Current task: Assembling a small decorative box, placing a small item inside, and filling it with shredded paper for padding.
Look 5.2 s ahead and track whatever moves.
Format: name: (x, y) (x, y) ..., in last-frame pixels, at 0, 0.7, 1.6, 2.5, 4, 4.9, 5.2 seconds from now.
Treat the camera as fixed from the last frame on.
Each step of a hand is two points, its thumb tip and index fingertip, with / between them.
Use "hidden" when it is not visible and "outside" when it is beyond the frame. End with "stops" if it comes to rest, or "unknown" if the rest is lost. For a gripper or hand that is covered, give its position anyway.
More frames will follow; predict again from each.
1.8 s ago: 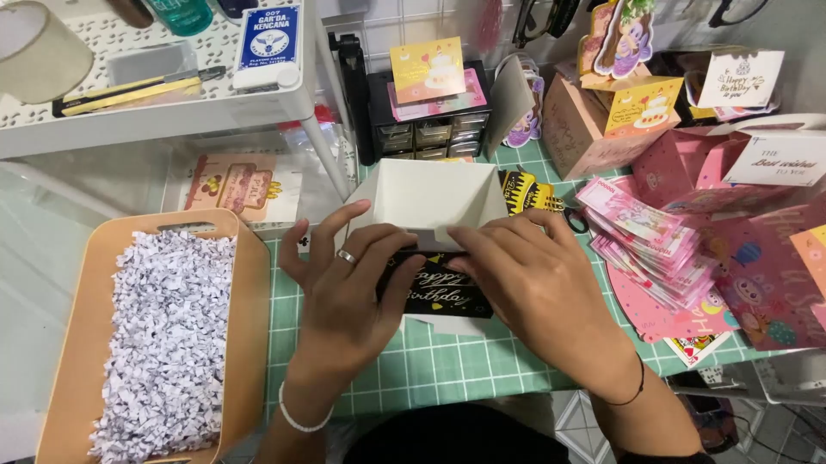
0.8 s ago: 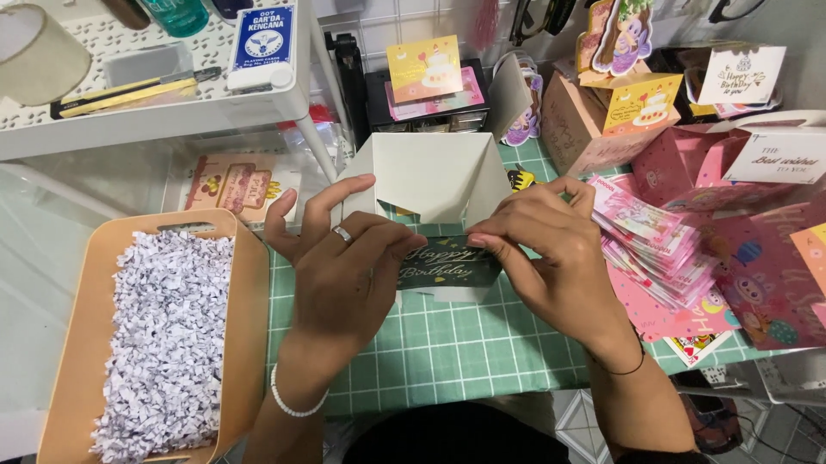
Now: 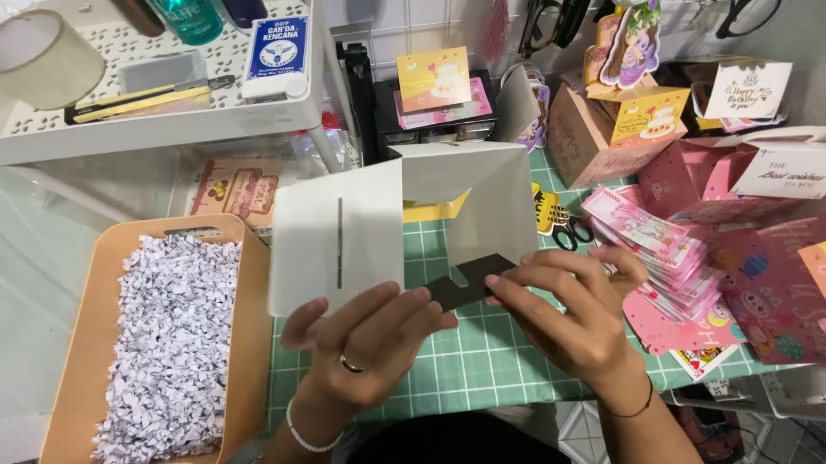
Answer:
black and gold Happy Birthday gift box: (432, 232) (465, 234) (473, 236) (458, 237) (442, 243) (483, 212) (507, 257)
left hand: (455, 314)/(441, 308) (457, 328)/(432, 321) (476, 328)/(401, 292) (452, 300)/(384, 263) (409, 322)/(401, 250) (389, 356)/(399, 236) (435, 355)/(370, 265)
right hand: (502, 288)/(494, 280) (511, 307)/(509, 304) (481, 355)/(474, 334) (449, 338)/(455, 290) (519, 314)/(571, 201) (625, 208)/(624, 197) (680, 181)/(680, 160)

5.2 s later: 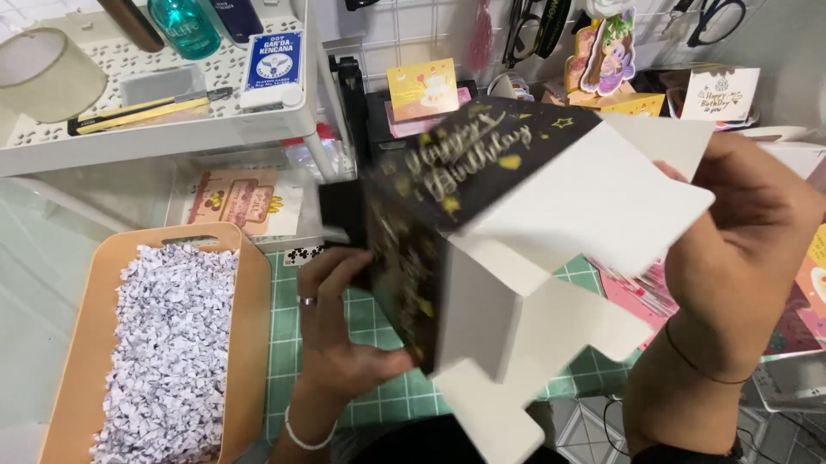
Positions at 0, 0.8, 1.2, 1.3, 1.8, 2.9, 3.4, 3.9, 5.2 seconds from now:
black and gold Happy Birthday gift box: (497, 245) (470, 209) (444, 264) (444, 268) (439, 262) (444, 262) (447, 260) (449, 258) (449, 265)
left hand: (431, 343)/(367, 257) (409, 280)/(377, 242) (410, 325)/(384, 285) (421, 340)/(391, 289) (408, 318)/(358, 240) (431, 302)/(369, 211) (424, 286)/(372, 213) (419, 286)/(377, 214) (446, 333)/(442, 319)
right hand: (653, 169)/(652, 150) (582, 141)/(585, 107) (501, 211)/(502, 193) (487, 224)/(493, 210) (505, 243)/(515, 208) (483, 221)/(479, 214) (490, 230)/(491, 221) (511, 229)/(508, 209) (501, 321)/(490, 303)

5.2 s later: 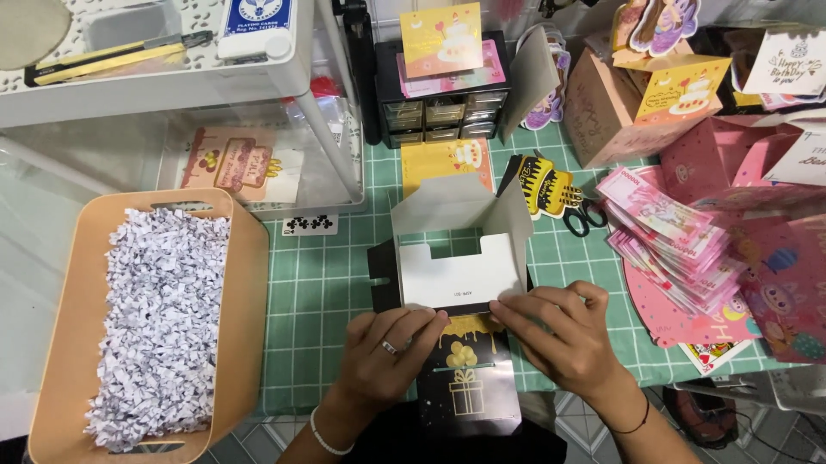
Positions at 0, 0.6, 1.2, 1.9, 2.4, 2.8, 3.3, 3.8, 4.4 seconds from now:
left hand: (446, 332)/(442, 317) (448, 337)/(437, 320) (420, 312)/(413, 319) (411, 321)/(407, 320) (416, 326)/(411, 318) (420, 331)/(411, 318) (413, 320)/(414, 321) (436, 324)/(441, 313) (435, 328)/(437, 312)
right hand: (508, 323)/(497, 303) (508, 324)/(499, 310) (519, 319)/(507, 305) (516, 312)/(513, 305) (515, 314)/(512, 304) (517, 315)/(512, 306) (508, 311)/(512, 305) (487, 316)/(484, 306) (482, 317)/(480, 306)

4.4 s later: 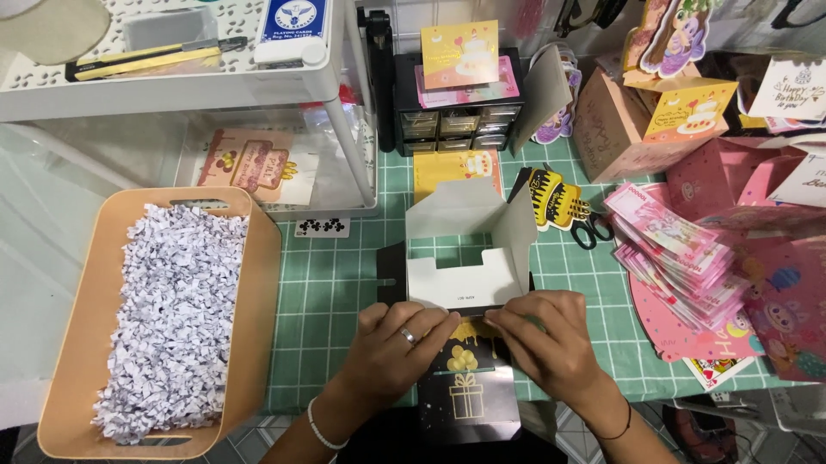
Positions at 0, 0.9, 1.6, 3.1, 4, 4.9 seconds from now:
left hand: (448, 332)/(452, 316) (452, 300)/(416, 242) (472, 327)/(440, 243) (469, 326)/(447, 249) (473, 320)/(446, 251) (473, 327)/(447, 265)
right hand: (494, 323)/(493, 312) (507, 279)/(533, 239) (504, 248)/(497, 231) (464, 313)/(473, 248) (462, 314)/(471, 249) (465, 337)/(470, 261)

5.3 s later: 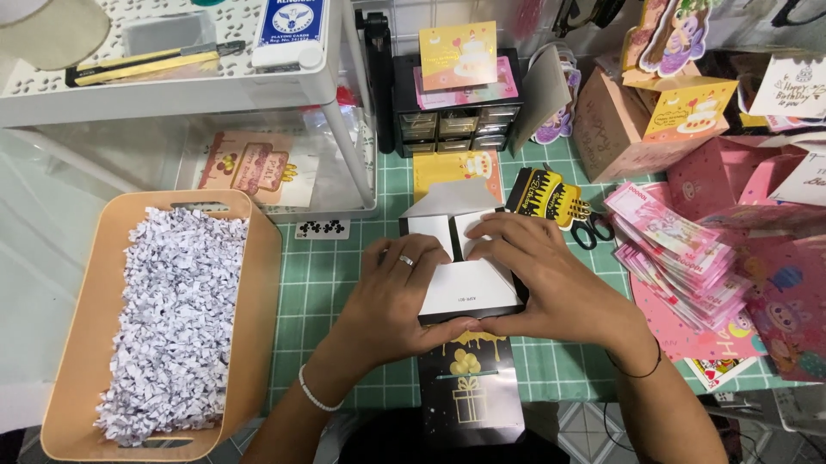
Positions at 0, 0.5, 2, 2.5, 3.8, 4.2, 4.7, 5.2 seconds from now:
left hand: (474, 325)/(446, 261) (476, 325)/(452, 255) (456, 367)/(376, 276) (442, 345)/(397, 235) (470, 332)/(434, 237) (467, 329)/(435, 243) (467, 329)/(430, 243) (468, 328)/(433, 227)
right hand: (469, 331)/(469, 263) (471, 323)/(470, 251) (516, 291)/(517, 242) (574, 284)/(542, 260) (457, 259)/(457, 228) (456, 263)/(459, 214) (453, 266)/(460, 221) (483, 233)/(475, 201)

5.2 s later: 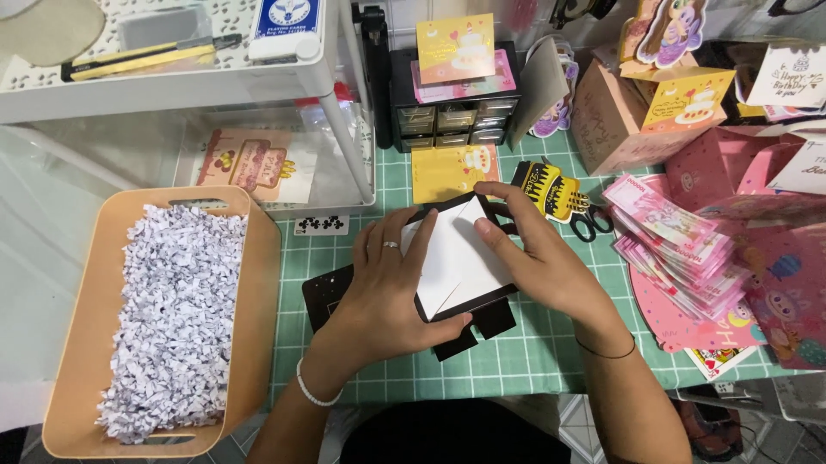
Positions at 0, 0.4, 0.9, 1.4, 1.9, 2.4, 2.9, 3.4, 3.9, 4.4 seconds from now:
black and gold Happy Birthday gift box: (454, 260) (468, 257) (446, 231) (438, 225) (429, 227) (418, 221) (441, 218) (442, 202) (434, 198) (441, 206)
left hand: (470, 318)/(433, 217) (489, 317)/(460, 199) (348, 210)/(373, 201) (371, 225)/(391, 216) (358, 230)/(377, 218) (349, 221)/(369, 207) (390, 210)/(424, 204) (394, 203)/(432, 196) (400, 206)/(431, 189) (338, 219)/(422, 190)
right hand: (483, 223)/(475, 192) (501, 200)/(481, 183) (567, 165)/(520, 153) (504, 187)/(523, 212) (499, 193)/(512, 230) (482, 207)/(497, 247) (509, 197)/(485, 241) (463, 157)/(473, 207) (458, 224)/(488, 259) (490, 262)/(501, 254)

